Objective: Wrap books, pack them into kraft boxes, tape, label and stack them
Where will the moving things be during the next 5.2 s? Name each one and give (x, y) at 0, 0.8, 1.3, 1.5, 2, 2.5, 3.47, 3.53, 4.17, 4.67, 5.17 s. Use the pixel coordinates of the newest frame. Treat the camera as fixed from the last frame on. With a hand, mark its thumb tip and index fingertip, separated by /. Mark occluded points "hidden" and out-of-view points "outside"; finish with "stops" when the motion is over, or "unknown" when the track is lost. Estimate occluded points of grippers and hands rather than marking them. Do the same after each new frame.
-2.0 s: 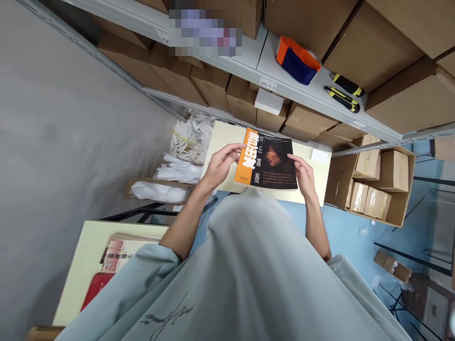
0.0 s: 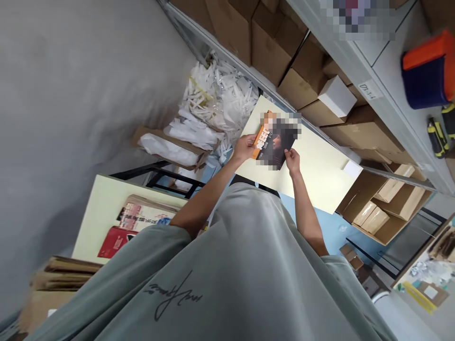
orange and black book: (274, 142) (270, 131) stops
long white foam wrapping sheet: hidden hidden hidden hidden hidden hidden hidden hidden hidden (182, 130) (196, 129)
small white foam piece: hidden hidden hidden hidden (155, 144) (164, 160) (189, 162) (190, 164) (170, 156) hidden hidden
narrow open carton of foam sheets: (171, 150) (171, 150) (171, 150) (171, 150) (171, 150) (171, 150) (171, 150) (171, 150) (160, 148) (150, 150) (151, 146)
left hand: (262, 141)/(260, 139) (225, 167)/(226, 164) (176, 170)/(175, 167) (159, 165)/(159, 164) (161, 164)/(161, 163) (165, 162)/(164, 164) (192, 166)/(189, 167) (191, 166)/(187, 166) (177, 156)/(173, 158) (171, 143)/(164, 141) (188, 135)/(186, 134)
right hand: (283, 145)/(288, 154) (247, 159)/(247, 157) (172, 168)/(180, 164) (152, 162)/(160, 158) (145, 143)/(150, 142) (155, 160)/(168, 158) (181, 156)/(179, 155) (179, 157)/(180, 157) (167, 152)/(164, 155) (184, 137)/(189, 131) (191, 128)/(194, 127)

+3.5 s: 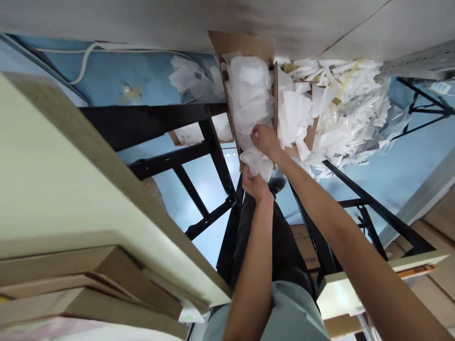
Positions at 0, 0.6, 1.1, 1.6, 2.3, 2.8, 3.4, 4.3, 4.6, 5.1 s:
long white foam wrapping sheet: hidden hidden (286, 110) (303, 134) (264, 105) (264, 113) (379, 239) (350, 320) (350, 318) (363, 335)
small white foam piece: (257, 164) (253, 134) hidden hidden hidden hidden hidden hidden hidden hidden
white foam offcut: hidden hidden hidden (329, 126) (322, 127) (322, 126) (401, 181) hidden hidden hidden
narrow open carton of foam sheets: (250, 99) (242, 92) (239, 91) (238, 82) stops
left hand: (256, 170)/(249, 160) (257, 141)/(248, 132) (286, 136)/(280, 122) (300, 140)/(300, 137) (263, 122)/(265, 125) (269, 140)/(271, 140) (332, 215)/(343, 218) (333, 302)/(327, 299) (326, 304)/(318, 303) (359, 323)/(355, 301)
right hand: (250, 135)/(250, 135) (265, 134)/(255, 131) (279, 119)/(286, 117) (312, 138)/(314, 140) (325, 114)/(323, 124) (301, 110)/(299, 111) (398, 285)/(369, 267) (341, 316)/(335, 311) (347, 299)/(344, 292) (331, 301)/(337, 288)

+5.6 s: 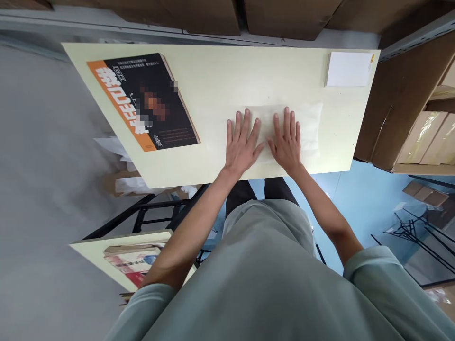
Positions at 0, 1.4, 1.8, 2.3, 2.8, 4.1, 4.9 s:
orange and black book: (146, 102) (139, 106) (182, 107) (237, 137) stops
long white foam wrapping sheet: (267, 135) (261, 134) (261, 134) (261, 134) (276, 138) (190, 143) (210, 147)
left hand: (266, 136)/(257, 119) (115, 118)/(124, 128) (133, 155)/(153, 157) (218, 151)/(218, 152) (216, 149)/(212, 148) (206, 145)/(208, 152) (213, 157)/(211, 144)
right hand: (268, 139)/(274, 117) (166, 143)/(175, 128) (218, 137)/(227, 128) (256, 142)/(259, 144) (311, 144)/(321, 144) (256, 143)/(262, 133) (244, 141)/(250, 136)

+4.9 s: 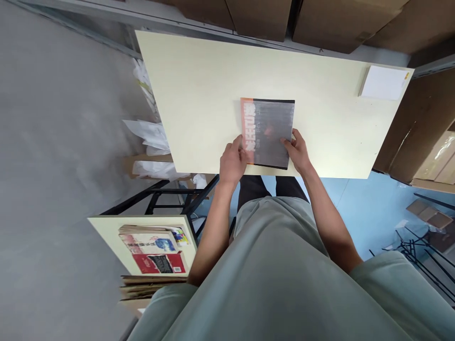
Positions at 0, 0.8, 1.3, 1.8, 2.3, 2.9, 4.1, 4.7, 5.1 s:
orange and black book: (267, 133) (287, 131) (286, 129) (272, 135) (198, 136) (187, 98) (185, 90) stops
long white foam wrapping sheet: (269, 134) (291, 130) (284, 127) (261, 133) (159, 141) (174, 98) (186, 90) stops
left hand: (243, 148)/(242, 136) (269, 135)/(264, 132) (258, 128)/(265, 138) (231, 118)/(256, 129) (124, 118)/(184, 131) (141, 76)/(157, 82) outside/(89, 305) outside outside/(194, 332)
right hand: (279, 136)/(282, 133) (305, 138)/(303, 132) (300, 137)/(300, 131) (276, 146)/(287, 136) (154, 162)/(207, 137) (167, 76)/(189, 85) (63, 340)/(87, 285) (180, 309)/(178, 310) (175, 318)/(174, 320)

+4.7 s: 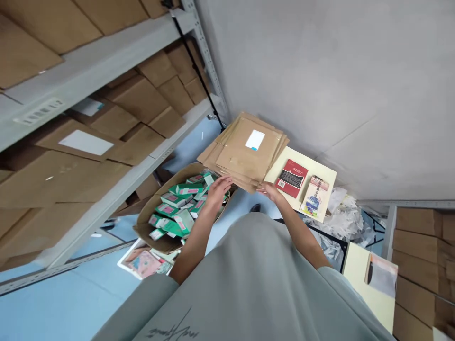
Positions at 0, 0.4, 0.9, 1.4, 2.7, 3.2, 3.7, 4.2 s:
kraft box with white label: (250, 148) (249, 145) (246, 145) (350, 209) outside outside outside outside
left hand: (232, 177)/(231, 176) (227, 182)/(228, 182) (244, 160)/(241, 162) (343, 210)/(337, 204) outside outside outside outside/(395, 339)
right hand: (259, 183)/(260, 182) (255, 176)/(256, 177) (259, 183)/(261, 185) (383, 293)/(371, 287) outside outside outside outside

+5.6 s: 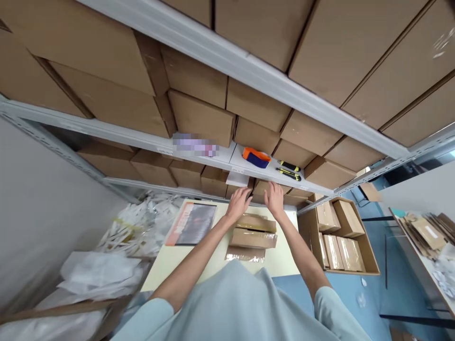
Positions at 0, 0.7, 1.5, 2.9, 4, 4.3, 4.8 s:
orange and blue tape dispenser: (257, 157) (256, 159) (270, 222) (266, 234) (268, 227) (271, 229) (273, 232)
left hand: (250, 197)/(252, 191) (250, 183)/(251, 177) (257, 224)/(255, 217) (245, 226)/(242, 231) (238, 226)/(231, 227) (243, 226)/(239, 227) (242, 227)/(235, 229)
right hand: (266, 191)/(268, 183) (257, 169)/(259, 166) (265, 233)/(260, 229) (271, 242)/(277, 245) (269, 234)/(277, 235) (273, 235)/(279, 237) (273, 228)/(276, 228)

